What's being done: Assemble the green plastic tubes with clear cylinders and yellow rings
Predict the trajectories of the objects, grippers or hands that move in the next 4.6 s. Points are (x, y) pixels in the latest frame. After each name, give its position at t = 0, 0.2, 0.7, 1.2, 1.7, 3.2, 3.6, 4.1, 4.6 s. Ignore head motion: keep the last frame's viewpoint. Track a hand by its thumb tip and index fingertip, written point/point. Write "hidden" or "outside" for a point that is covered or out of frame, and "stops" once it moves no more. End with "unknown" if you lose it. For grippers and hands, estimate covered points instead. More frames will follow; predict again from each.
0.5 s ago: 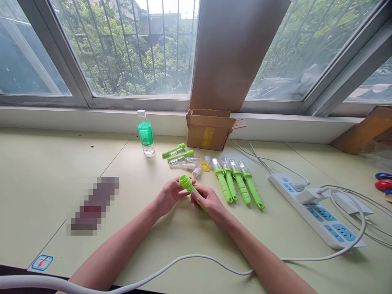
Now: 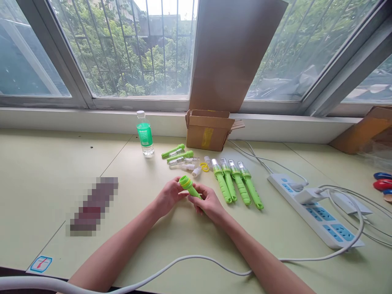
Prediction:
right hand: (188, 198)/(186, 190) (191, 193)/(192, 202) (189, 196)/(189, 192) (194, 190)/(190, 197) (189, 195)/(190, 195) (194, 190)/(190, 199) (190, 196)/(187, 186) (192, 191)/(192, 199) (191, 196)/(191, 193)

